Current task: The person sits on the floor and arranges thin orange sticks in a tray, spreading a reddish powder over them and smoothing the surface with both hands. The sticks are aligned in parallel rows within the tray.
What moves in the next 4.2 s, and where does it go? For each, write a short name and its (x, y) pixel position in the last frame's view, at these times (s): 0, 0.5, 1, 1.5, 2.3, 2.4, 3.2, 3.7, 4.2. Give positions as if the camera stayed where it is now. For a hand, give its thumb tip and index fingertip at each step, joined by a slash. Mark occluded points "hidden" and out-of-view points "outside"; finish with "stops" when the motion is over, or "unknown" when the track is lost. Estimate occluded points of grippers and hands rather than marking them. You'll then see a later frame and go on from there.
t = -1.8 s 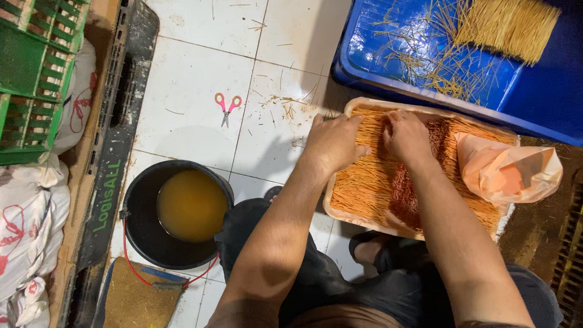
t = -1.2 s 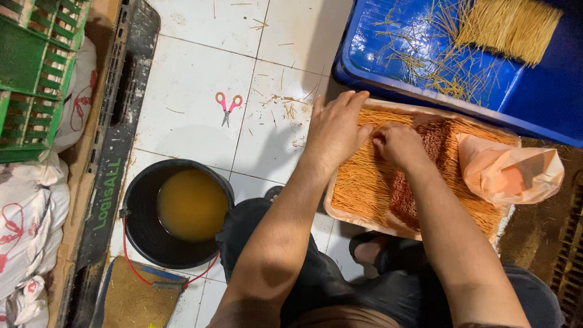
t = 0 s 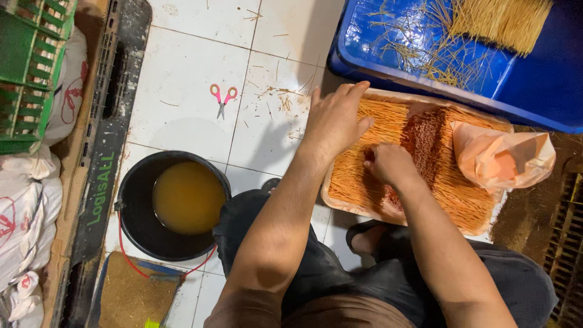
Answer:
left hand: (369, 122)/(362, 82) (360, 141)/(355, 101) (349, 169)/(345, 127) (348, 185)/(345, 146) (355, 177)/(356, 137) (355, 177)/(357, 135) (357, 179)/(359, 135) (358, 180)/(361, 137) (365, 180)/(365, 135)
right hand: (365, 164)/(373, 157) (364, 191)/(367, 172) (361, 191)/(369, 172) (360, 186)/(366, 166) (365, 185)/(356, 171) (364, 185)/(361, 175) (355, 187)/(353, 170) (358, 183)/(352, 162) (359, 198)/(360, 191)

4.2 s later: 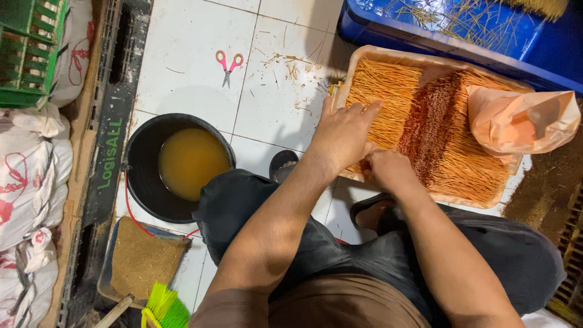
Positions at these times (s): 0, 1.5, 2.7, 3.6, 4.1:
left hand: (374, 148)/(376, 100) (370, 143)/(369, 94) (370, 138)/(370, 92) (374, 135)/(373, 88) (373, 124)/(376, 81)
right hand: (368, 173)/(370, 165) (426, 130)/(408, 138) (374, 152)/(381, 141) (371, 146)/(383, 122) (366, 151)/(369, 132)

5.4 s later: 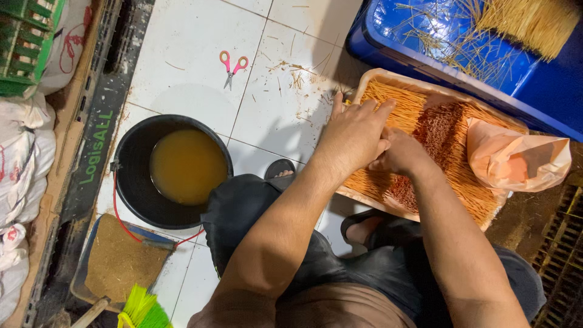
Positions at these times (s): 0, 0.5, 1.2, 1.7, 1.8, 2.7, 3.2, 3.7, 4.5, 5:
left hand: (388, 147)/(390, 99) (387, 146)/(389, 100) (387, 150)/(388, 99) (387, 146)/(388, 99) (389, 146)/(388, 98) (386, 140)/(384, 94) (387, 138)/(385, 89) stops
right hand: (372, 166)/(373, 135) (378, 167)/(377, 126) (384, 140)/(389, 127) (385, 153)/(383, 142) (383, 152)/(386, 139) (380, 140)/(387, 117) (385, 151)/(384, 121) (391, 143)/(385, 100) (385, 122)/(393, 114) (391, 112)/(395, 102)

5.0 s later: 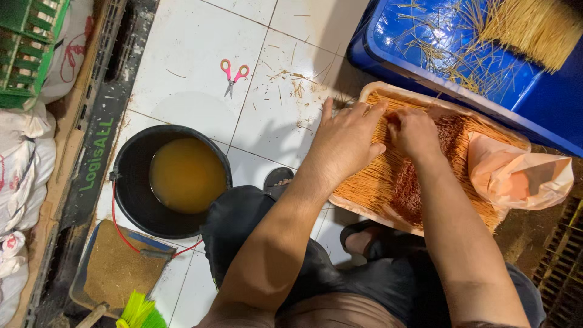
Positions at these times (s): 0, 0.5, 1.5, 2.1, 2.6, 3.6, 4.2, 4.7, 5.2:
left hand: (381, 150)/(381, 101) (380, 149)/(381, 101) (381, 151)/(381, 102) (382, 152)/(381, 102) (384, 150)/(380, 101) (387, 151)/(384, 101) (388, 168)/(387, 113) (390, 201)/(395, 150) (390, 199)/(398, 152)
right hand: (390, 121)/(395, 111) (395, 119)/(396, 111) (391, 124)/(396, 111) (380, 128)/(383, 114) (438, 119)/(439, 115) (453, 117)/(413, 116) (446, 148)/(408, 148) (421, 164)/(434, 150) (466, 158)/(468, 154)

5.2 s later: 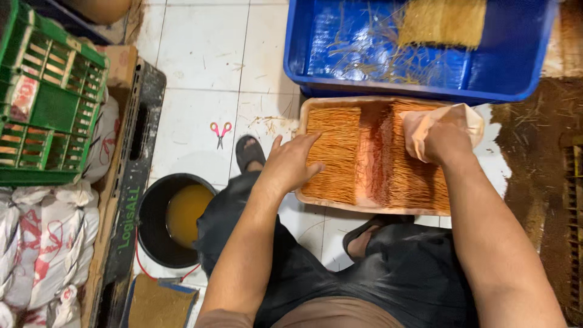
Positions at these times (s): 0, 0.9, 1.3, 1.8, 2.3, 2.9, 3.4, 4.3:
left hand: (322, 169)/(317, 131) (308, 113)/(301, 79) (303, 115)/(294, 80) (309, 120)/(300, 87) (342, 110)/(340, 97) (352, 113)/(352, 104) (341, 116)/(343, 106) (317, 109)/(317, 97)
right hand: (425, 133)/(429, 131) (376, 130)/(377, 127) (326, 109)/(328, 110) (336, 118)/(340, 115) (345, 121)/(348, 119) (355, 130)/(356, 126) (347, 139)/(350, 138) (372, 109)/(375, 108)

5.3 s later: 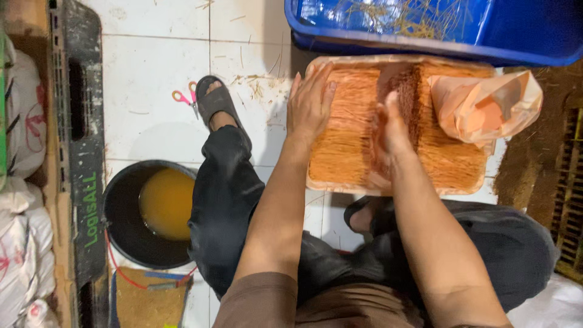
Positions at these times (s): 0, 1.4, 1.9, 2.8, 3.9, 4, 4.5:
left hand: (332, 85)/(328, 65) (339, 106)/(346, 72) (359, 109)/(362, 99) (296, 99)/(304, 82) (310, 91)/(314, 75) (313, 91)/(317, 75) (356, 114)/(352, 89)
right hand: (392, 97)/(372, 103) (447, 111)/(450, 99) (390, 136)/(391, 127) (337, 115)/(342, 106) (389, 64)/(375, 78) (394, 67)/(374, 77) (384, 109)/(357, 107)

